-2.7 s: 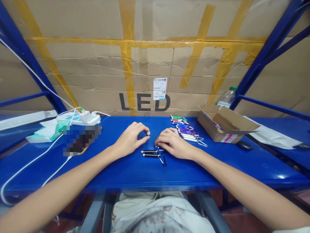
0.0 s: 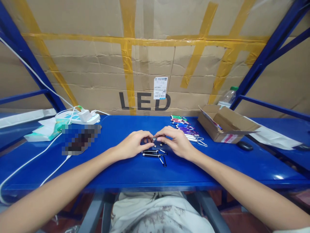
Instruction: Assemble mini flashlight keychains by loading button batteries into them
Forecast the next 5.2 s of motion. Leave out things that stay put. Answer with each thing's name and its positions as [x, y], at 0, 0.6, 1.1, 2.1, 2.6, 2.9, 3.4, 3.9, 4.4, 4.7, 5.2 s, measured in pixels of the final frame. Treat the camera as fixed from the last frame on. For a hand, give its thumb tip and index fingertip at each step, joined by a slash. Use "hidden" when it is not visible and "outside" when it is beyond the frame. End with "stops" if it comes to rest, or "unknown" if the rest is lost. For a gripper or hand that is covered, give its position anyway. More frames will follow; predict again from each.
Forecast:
black mini flashlight body: [152, 138] [153, 141] [152, 142] [152, 140] [150, 141] [149, 140] [148, 132] [152, 138] [153, 140] stops
silver button battery: [155, 146] [155, 146] [155, 146] [155, 146] [155, 146] [155, 145] [158, 139] [157, 136] [157, 139] [156, 140] [156, 141]
left hand: [155, 144]/[154, 142] [155, 145]/[155, 143] [155, 146]/[154, 144] [153, 142]/[153, 141] [150, 140]/[151, 139] [149, 138]/[151, 138] [149, 136]/[151, 133] [153, 141]/[155, 138] [157, 146]/[156, 143] stops
right hand: [158, 138]/[155, 139] [155, 142]/[156, 139] [154, 145]/[158, 140] [157, 145]/[152, 144] [157, 147]/[153, 145] [156, 147]/[153, 147] [159, 139]/[159, 140] [160, 136]/[160, 137] [156, 140]/[156, 140] [155, 141]/[157, 141] [153, 145]/[157, 142]

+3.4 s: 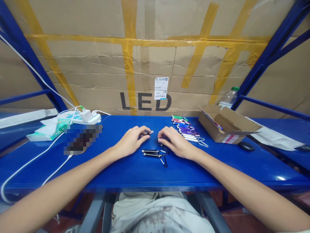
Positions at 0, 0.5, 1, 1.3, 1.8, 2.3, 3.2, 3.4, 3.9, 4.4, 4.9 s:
black mini flashlight body: [149, 133] [153, 138] [153, 140] [153, 141] [154, 142] [152, 140] [152, 136] [153, 139] stops
silver button battery: [161, 145] [161, 145] [161, 145] [161, 145] [161, 145] [161, 145] [161, 145] [161, 145] [161, 145] [159, 142] [158, 140]
left hand: [150, 136]/[152, 133] [154, 141]/[156, 138] [158, 146]/[157, 144] [159, 148]/[156, 144] [157, 146]/[155, 144] [154, 142]/[154, 141] [153, 141]/[154, 139] [155, 144]/[155, 141] [154, 143]/[156, 141] [154, 141]/[155, 140] [155, 144]/[156, 141]
right hand: [159, 139]/[160, 140] [161, 136]/[160, 137] [156, 141]/[157, 140] [156, 141]/[158, 141] [154, 145]/[158, 143] [161, 136]/[159, 138] [160, 140]/[160, 142] [159, 138]/[159, 140] [161, 137]/[160, 139] [163, 143]/[164, 145] [160, 139]/[160, 140]

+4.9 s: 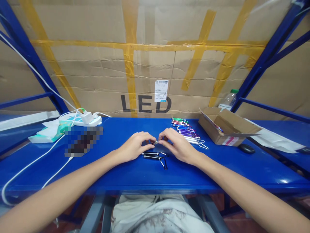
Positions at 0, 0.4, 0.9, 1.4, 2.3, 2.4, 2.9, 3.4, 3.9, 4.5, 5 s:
flashlight end cap with carabiner: hidden hidden hidden [164, 145] [161, 143] [161, 143] [160, 142] [159, 141] [160, 142] [159, 143] [160, 140]
left hand: [155, 145]/[157, 143] [155, 147]/[158, 144] [154, 143]/[155, 141] [154, 144]/[156, 142] [156, 138]/[156, 145] [156, 139]/[157, 144] [157, 142]/[156, 143] [153, 142]/[158, 138] [156, 141]/[157, 143] [152, 146]/[158, 143] [155, 141]/[155, 138]

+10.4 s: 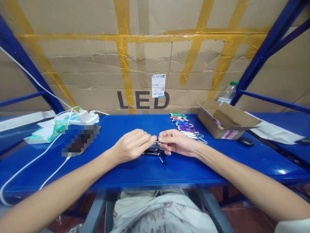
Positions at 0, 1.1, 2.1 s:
black mini flashlight body: [154, 141] [152, 135] [152, 139]
right hand: [158, 140]/[165, 143] [159, 136]/[158, 139] [158, 141]/[157, 145]

